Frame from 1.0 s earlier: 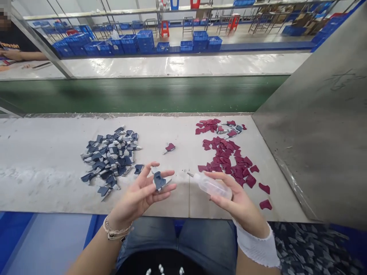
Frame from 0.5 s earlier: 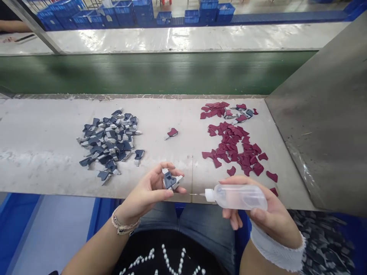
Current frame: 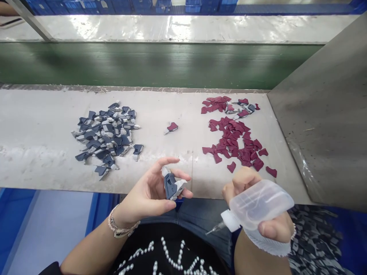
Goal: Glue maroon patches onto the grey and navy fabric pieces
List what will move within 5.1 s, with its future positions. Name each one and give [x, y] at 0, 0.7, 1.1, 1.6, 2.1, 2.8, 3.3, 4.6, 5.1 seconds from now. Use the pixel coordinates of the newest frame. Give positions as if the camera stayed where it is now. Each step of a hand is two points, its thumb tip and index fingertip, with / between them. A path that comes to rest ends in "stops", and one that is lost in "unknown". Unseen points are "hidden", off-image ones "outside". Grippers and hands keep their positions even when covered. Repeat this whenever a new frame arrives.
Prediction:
clear plastic glue bottle: [258, 205] [256, 220] [224, 212] [220, 217] [217, 222] [219, 226] [222, 232] [224, 218] [232, 220]
grey and navy fabric piece: [173, 184] [178, 188] [177, 190] [177, 192] [177, 191] [178, 191] [178, 190] [176, 185] [175, 184]
left hand: [178, 205]/[176, 158] [184, 201]/[178, 183] [187, 207]/[182, 185] [186, 208]/[186, 178] [186, 206]/[185, 177] [185, 207]/[186, 177] [182, 205]/[185, 176] [183, 200]/[183, 172] [183, 196]/[180, 173]
right hand: [261, 228]/[245, 198] [236, 244]/[230, 199] [198, 212]/[210, 199] [193, 217]/[203, 200] [191, 222]/[201, 203] [191, 225]/[200, 207] [196, 228]/[204, 218] [196, 217]/[205, 203] [205, 218]/[213, 198]

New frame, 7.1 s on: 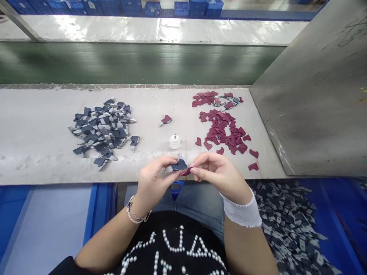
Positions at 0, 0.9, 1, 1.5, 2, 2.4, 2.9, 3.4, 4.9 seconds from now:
clear plastic glue bottle: [175, 142] [175, 142] [175, 142] [175, 142] [175, 142] [175, 142] [175, 142] [175, 142] [234, 173]
grey and navy fabric piece: [178, 166] [177, 172] [177, 172] [178, 171] [176, 168] [174, 175] [175, 178] [200, 134] [175, 119]
grey and navy fabric piece: [134, 142] [134, 142] [134, 142] [134, 142] [134, 142] [134, 142] [134, 142] [134, 142] [174, 168]
maroon patch: [187, 171] [181, 175] [181, 176] [180, 176] [177, 170] [185, 157] [193, 145] [198, 136] [176, 119]
left hand: [179, 170]/[176, 163] [183, 185]/[178, 173] [183, 185]/[179, 174] [184, 183]/[182, 173] [183, 182]/[176, 165] [181, 184]/[175, 183] [184, 186]/[179, 184] [141, 151]/[135, 143] [182, 178]/[175, 157]
right hand: [190, 169]/[194, 169] [185, 168]/[180, 168] [185, 169]/[180, 169] [184, 168]/[182, 171] [182, 167]/[178, 166] [182, 181]/[174, 178] [183, 181]/[174, 180] [198, 128]/[198, 133] [219, 181]/[223, 173]

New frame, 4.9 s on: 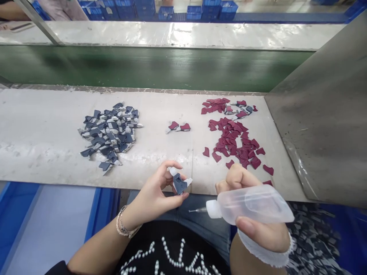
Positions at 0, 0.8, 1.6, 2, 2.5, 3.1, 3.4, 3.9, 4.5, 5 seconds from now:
clear plastic glue bottle: [252, 205] [219, 203] [214, 202] [213, 203] [216, 200] [216, 211] [218, 217] [216, 214] [214, 204] [209, 152]
grey and navy fabric piece: [180, 182] [181, 186] [178, 184] [178, 183] [180, 184] [180, 183] [181, 184] [179, 182] [179, 185] [161, 169]
left hand: [188, 195]/[181, 170] [190, 202]/[185, 177] [190, 198]/[183, 174] [189, 198]/[183, 175] [188, 198]/[183, 175] [184, 200]/[184, 176] [186, 198]/[184, 174] [184, 195]/[183, 173] [188, 197]/[182, 179] [171, 175]/[162, 167]
right hand: [234, 214]/[237, 199] [195, 202]/[201, 187] [189, 202]/[197, 185] [189, 203]/[197, 186] [189, 201]/[197, 185] [189, 213]/[196, 197] [190, 218]/[200, 210] [189, 215]/[198, 205] [192, 203]/[198, 192] [201, 167]/[199, 146]

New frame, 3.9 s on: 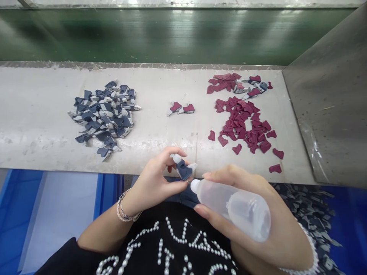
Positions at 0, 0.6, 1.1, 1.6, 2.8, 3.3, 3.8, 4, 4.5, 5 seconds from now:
clear plastic glue bottle: [233, 206] [233, 195] [222, 133] [177, 138] [183, 136] stops
grey and navy fabric piece: [183, 168] [184, 171] [162, 154] [157, 155] [176, 163] [172, 162] [175, 160] [176, 159] [181, 163] [184, 166]
maroon patch: [212, 136] [212, 136] [212, 136] [212, 136] [212, 136] [209, 144] [203, 156] [202, 158] [188, 165] [189, 167]
left hand: [189, 181]/[187, 158] [193, 183]/[187, 165] [173, 161]/[164, 152] [166, 162]/[157, 153] [182, 165]/[174, 160] [179, 165]/[171, 160] [182, 165]/[173, 159] [183, 164]/[174, 159] [185, 165]/[181, 161] [190, 172]/[185, 165]
right hand: [197, 204]/[208, 194] [200, 192]/[208, 180] [210, 151]/[206, 128] [190, 145]/[186, 127] [213, 147]/[202, 144] [208, 148]/[210, 142] [203, 155]/[207, 154] [201, 157]/[202, 155] [191, 161]/[195, 164] [191, 162]/[197, 163]

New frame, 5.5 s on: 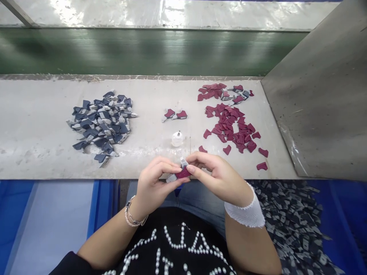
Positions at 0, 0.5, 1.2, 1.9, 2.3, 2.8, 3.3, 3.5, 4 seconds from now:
clear plastic glue bottle: [178, 139] [178, 139] [178, 139] [178, 139] [181, 137] [223, 155] [224, 157] [227, 155] [204, 164]
grey and navy fabric piece: [179, 170] [179, 170] [181, 176] [151, 141] [153, 114] stops
grey and navy fabric piece: hidden hidden hidden hidden hidden [154, 144] [179, 166] [177, 160] [179, 162]
maroon patch: [183, 173] [180, 172] [165, 154] [154, 141] [153, 112] stops
left hand: [186, 181]/[181, 172] [184, 179]/[178, 171] [185, 183]/[179, 180] [162, 147]/[158, 136] [131, 122]/[126, 118] [144, 139]/[144, 135] [173, 158]/[170, 154] [168, 150]/[167, 146] [186, 175]/[181, 148]
right hand: [186, 165]/[183, 169] [185, 168]/[181, 169] [194, 180]/[183, 183] [180, 158]/[183, 149] [175, 143]/[175, 139] [215, 169]/[208, 145] [220, 173]/[207, 151] [210, 163]/[209, 142] [188, 168]/[188, 150]

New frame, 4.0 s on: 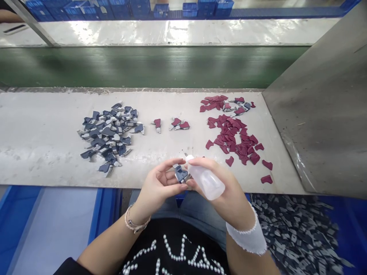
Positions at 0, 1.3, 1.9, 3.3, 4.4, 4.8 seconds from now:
clear plastic glue bottle: [205, 179] [213, 197] [210, 196] [215, 201] [218, 203] [218, 204]
right hand: [190, 181]/[190, 163] [188, 193]/[197, 179] [185, 197]/[193, 182] [189, 205]/[199, 190] [192, 207]/[201, 193] [191, 210]/[204, 195]

